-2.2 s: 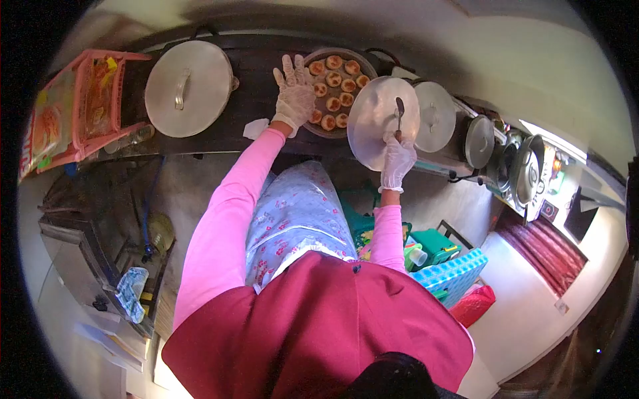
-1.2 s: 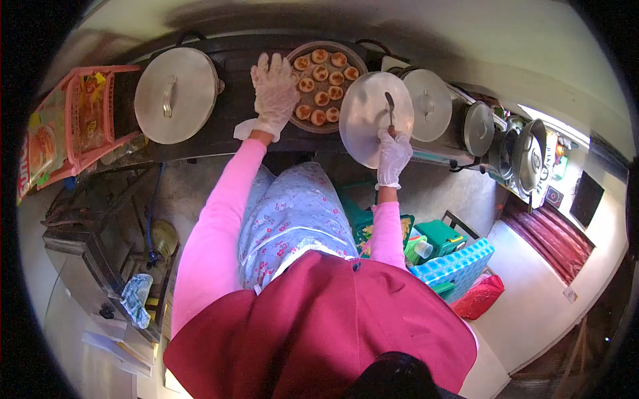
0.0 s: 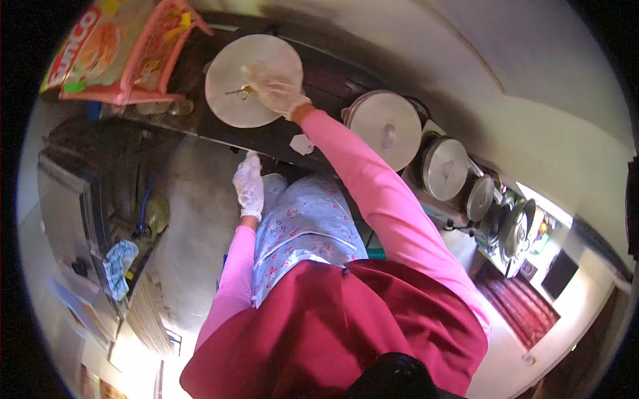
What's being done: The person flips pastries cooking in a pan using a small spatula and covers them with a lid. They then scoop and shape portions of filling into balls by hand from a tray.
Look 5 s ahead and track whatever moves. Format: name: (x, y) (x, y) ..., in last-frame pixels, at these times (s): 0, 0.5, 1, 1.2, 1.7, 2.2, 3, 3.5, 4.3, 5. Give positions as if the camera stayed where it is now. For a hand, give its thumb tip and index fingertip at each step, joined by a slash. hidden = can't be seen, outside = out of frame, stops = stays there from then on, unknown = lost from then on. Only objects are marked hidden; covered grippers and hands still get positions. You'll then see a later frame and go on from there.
round aluminium lid with handle: (254, 81) (326, 98) (436, 170) (411, 145) (267, 82) (245, 81) (247, 82) (248, 88) stops
small metal spatula: (238, 92) (308, 95) (441, 152) (415, 125) (243, 71) (222, 73) (226, 73) (316, 117) hidden hidden
left hand: (255, 158)/(256, 157) (247, 171)/(244, 165) (271, 191)/(270, 187) (276, 195)/(276, 192) (241, 189)/(241, 186) (220, 176)/(218, 172) (234, 179)/(230, 174) (238, 167)/(236, 163) (353, 210)/(349, 203) (385, 248)/(384, 245)
right hand: (256, 90)/(248, 77) (325, 109)/(325, 99) (437, 169)/(441, 173) (415, 147)/(419, 145) (264, 81)/(273, 74) (239, 77)/(252, 74) (244, 81)/(252, 75) (314, 127)/(317, 125) (369, 246)/(367, 245) (269, 284)/(268, 283)

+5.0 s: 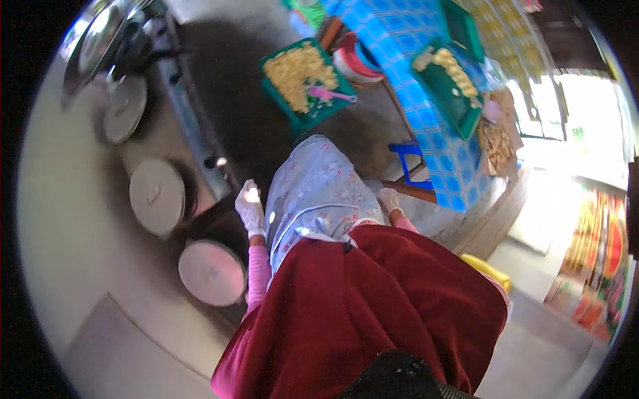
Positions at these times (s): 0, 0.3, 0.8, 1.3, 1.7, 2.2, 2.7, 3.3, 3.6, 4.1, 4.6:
pink plastic scoop: (326, 94) (326, 94) (326, 94) (326, 94) (326, 94) (321, 96) (323, 93) (293, 93) (313, 92) (312, 111) (306, 96)
left hand: (250, 186)/(249, 181) (267, 167)/(266, 164) (298, 113)/(294, 112) (278, 109)/(275, 110) (291, 107)/(281, 109) (307, 112)/(304, 103) (309, 108)/(308, 105) (310, 110)/(305, 108) (316, 103)/(309, 99) (305, 109)/(301, 107) (305, 111)/(301, 108)
right hand: (376, 200)/(376, 199) (386, 190)/(386, 191) (391, 187)/(390, 190) (395, 181)/(395, 185) (393, 132)/(392, 133) (333, 97)/(329, 92) (331, 91)/(334, 92) (301, 90)/(299, 89) (321, 89)/(316, 87) (314, 110)/(314, 111) (314, 99)/(317, 100)

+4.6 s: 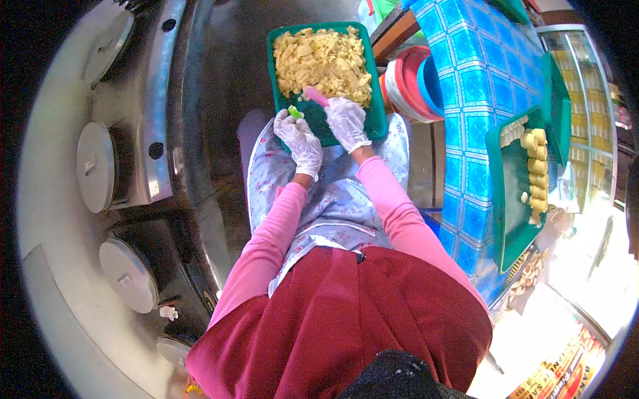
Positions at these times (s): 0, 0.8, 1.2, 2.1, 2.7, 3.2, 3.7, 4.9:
pink plastic scoop: (319, 99) (365, 95) (372, 98) (314, 99) (350, 111) (336, 106) (323, 109) (368, 123)
small green ring mold: (296, 113) (330, 93) hidden hidden (322, 104) (321, 105) (315, 108) (315, 115)
left hand: (300, 121)/(297, 115) (336, 96)/(329, 84) (334, 95)/(333, 79) (322, 108)/(304, 85) (326, 110)/(322, 93) (328, 114)/(317, 96) (328, 118)/(309, 97) (319, 117)/(311, 108)
right hand: (327, 108)/(330, 110) (368, 108)/(368, 108) (371, 110)/(377, 114) (320, 105)/(320, 85) (354, 118)/(352, 101) (346, 117)/(337, 94) (329, 118)/(326, 101) (313, 116)/(322, 114)

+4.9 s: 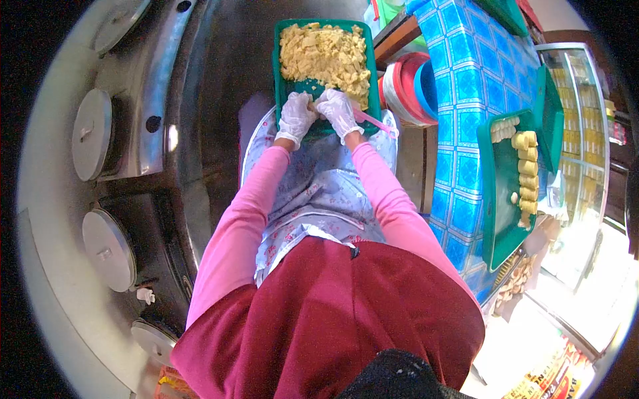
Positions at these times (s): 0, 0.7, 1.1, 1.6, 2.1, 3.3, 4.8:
pink plastic scoop: (363, 117) (343, 105) (338, 97) (305, 89) (324, 100) (314, 93) (335, 89)
small green ring mold: (313, 106) hidden hidden hidden (311, 90) (310, 93) (312, 86)
left hand: (316, 107)/(310, 97) (315, 78)/(307, 62) (316, 92)/(311, 81) (315, 92)/(310, 86) (316, 98)/(305, 77) (319, 96)/(308, 80) (313, 93)/(310, 79)
right hand: (311, 104)/(320, 104) (348, 116)/(349, 99) (339, 99)/(341, 90) (312, 91)/(311, 80) (323, 99)/(327, 89) (320, 95)/(314, 86) (340, 95)/(343, 91)

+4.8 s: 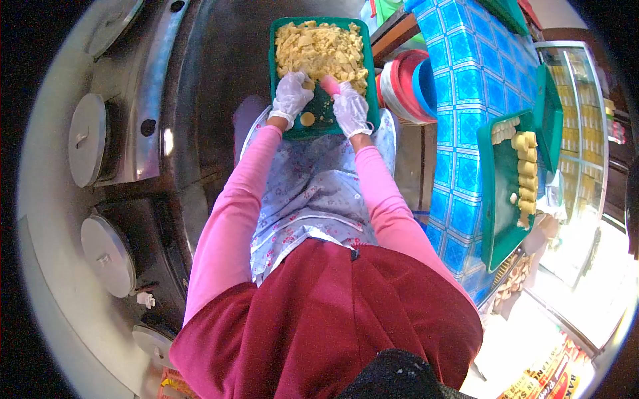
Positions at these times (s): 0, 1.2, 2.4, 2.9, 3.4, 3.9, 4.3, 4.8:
pink plastic scoop: (332, 89) (362, 122) (348, 115) stops
small green ring mold: (309, 86) (308, 93) (307, 86) (306, 98) stops
mostly empty green plastic tray: (549, 116) (549, 116) (549, 116) (549, 116) (549, 116) (549, 116) (549, 116) (554, 86)
left hand: (310, 93)/(306, 79) (311, 98)/(307, 89) (312, 93)/(308, 85) (310, 107)/(304, 90) stops
right hand: (338, 95)/(340, 91) (314, 95)/(317, 94) (305, 122)/(311, 123) (466, 176)/(468, 165) (534, 153)/(536, 129) (555, 153)/(560, 133) (542, 120)/(546, 121) (529, 37)/(524, 30)

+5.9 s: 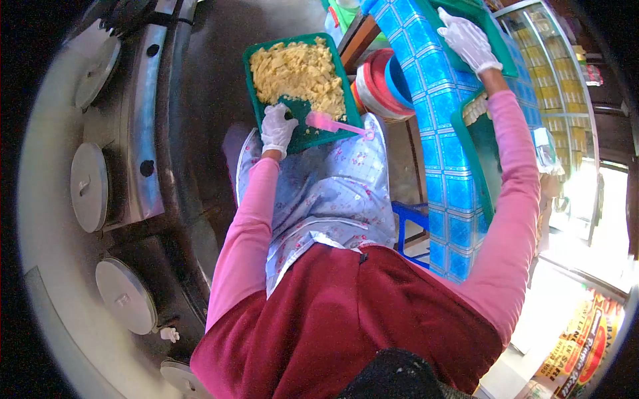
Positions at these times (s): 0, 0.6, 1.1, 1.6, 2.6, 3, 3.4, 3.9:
pink plastic scoop: (330, 124) (321, 122) (291, 111) (339, 122) (297, 110) (298, 115) (298, 112) (315, 120)
left hand: (296, 121)/(287, 110) (310, 100)/(308, 95) (294, 119)/(281, 101) (303, 132)/(295, 122) (304, 120)/(284, 103) (299, 119)/(286, 104) (303, 119)/(288, 103) (301, 122)/(297, 99)
right hand: (443, 27)/(443, 17) (336, 127)/(332, 115) (304, 116)/(298, 102) (339, 118)/(343, 119) (304, 113)/(300, 104) (307, 116)/(301, 106) (301, 113)/(301, 106) (317, 123)/(314, 113)

